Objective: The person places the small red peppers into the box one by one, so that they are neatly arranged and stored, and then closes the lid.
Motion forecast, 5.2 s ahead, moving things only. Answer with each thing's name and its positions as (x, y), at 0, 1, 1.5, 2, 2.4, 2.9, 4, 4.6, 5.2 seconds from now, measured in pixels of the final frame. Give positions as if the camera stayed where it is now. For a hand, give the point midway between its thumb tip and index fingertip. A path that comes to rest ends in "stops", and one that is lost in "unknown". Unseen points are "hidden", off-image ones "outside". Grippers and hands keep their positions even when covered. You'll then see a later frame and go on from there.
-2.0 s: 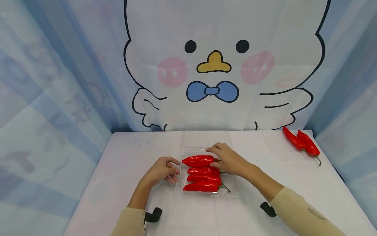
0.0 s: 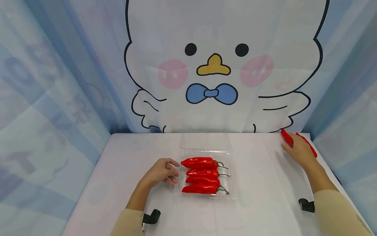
small red pepper: (290, 140) (290, 140) (286, 140) (284, 142) (284, 143) (283, 143) (283, 142) (268, 141) (242, 144)
right hand: (284, 140) (288, 144) (285, 144) (285, 143) (287, 144) (286, 146) (285, 144) (270, 145) (245, 145)

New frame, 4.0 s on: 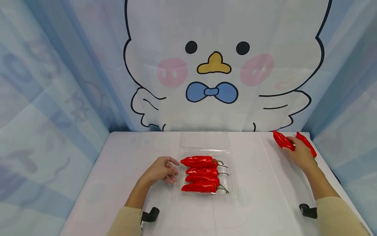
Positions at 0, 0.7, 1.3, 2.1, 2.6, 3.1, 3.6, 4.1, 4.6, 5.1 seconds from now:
small red pepper: (283, 141) (269, 141) (242, 144) (218, 154) (208, 161) (202, 165) (199, 168) stops
right hand: (285, 144) (270, 144) (245, 145) (221, 154) (211, 162) (206, 164) (202, 167) stops

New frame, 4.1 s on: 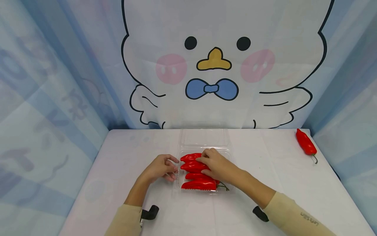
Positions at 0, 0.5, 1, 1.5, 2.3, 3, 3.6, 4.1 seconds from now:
right hand: (200, 166) (200, 167) (200, 167) (203, 164) (228, 152) (260, 146) (285, 141) (301, 143)

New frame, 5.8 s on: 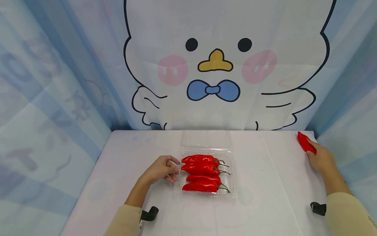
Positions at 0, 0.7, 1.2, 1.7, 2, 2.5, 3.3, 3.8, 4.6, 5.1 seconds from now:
small red pepper: (307, 144) (302, 146) (296, 145) (285, 144) (277, 142) (260, 141) (232, 151) (215, 162) (201, 172) (199, 175)
right hand: (310, 147) (303, 148) (297, 148) (286, 148) (280, 147) (265, 147) (238, 155) (222, 164) (206, 172) (202, 176)

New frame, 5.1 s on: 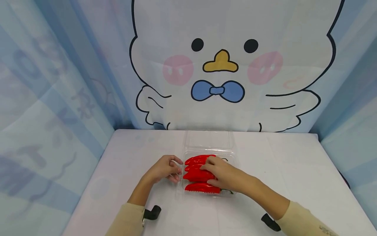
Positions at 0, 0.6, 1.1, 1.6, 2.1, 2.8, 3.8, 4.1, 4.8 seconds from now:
right hand: (206, 176) (207, 177) (206, 176) (207, 175) (216, 166) (228, 147) (235, 133) stops

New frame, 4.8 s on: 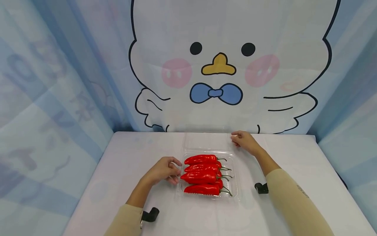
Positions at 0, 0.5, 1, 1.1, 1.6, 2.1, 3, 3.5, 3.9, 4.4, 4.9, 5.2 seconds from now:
clear plastic box with hinged lid: (208, 174) (209, 173) (211, 171) stops
left hand: (183, 168) (183, 168) (186, 167) (186, 166) (186, 164) (186, 164) (185, 164) (184, 164) (185, 163) (184, 167) (185, 175) (186, 178)
right hand: (232, 136) (234, 132) (237, 129) (238, 129) (242, 128) (245, 137) (244, 158) (242, 164) (242, 167) (241, 170) stops

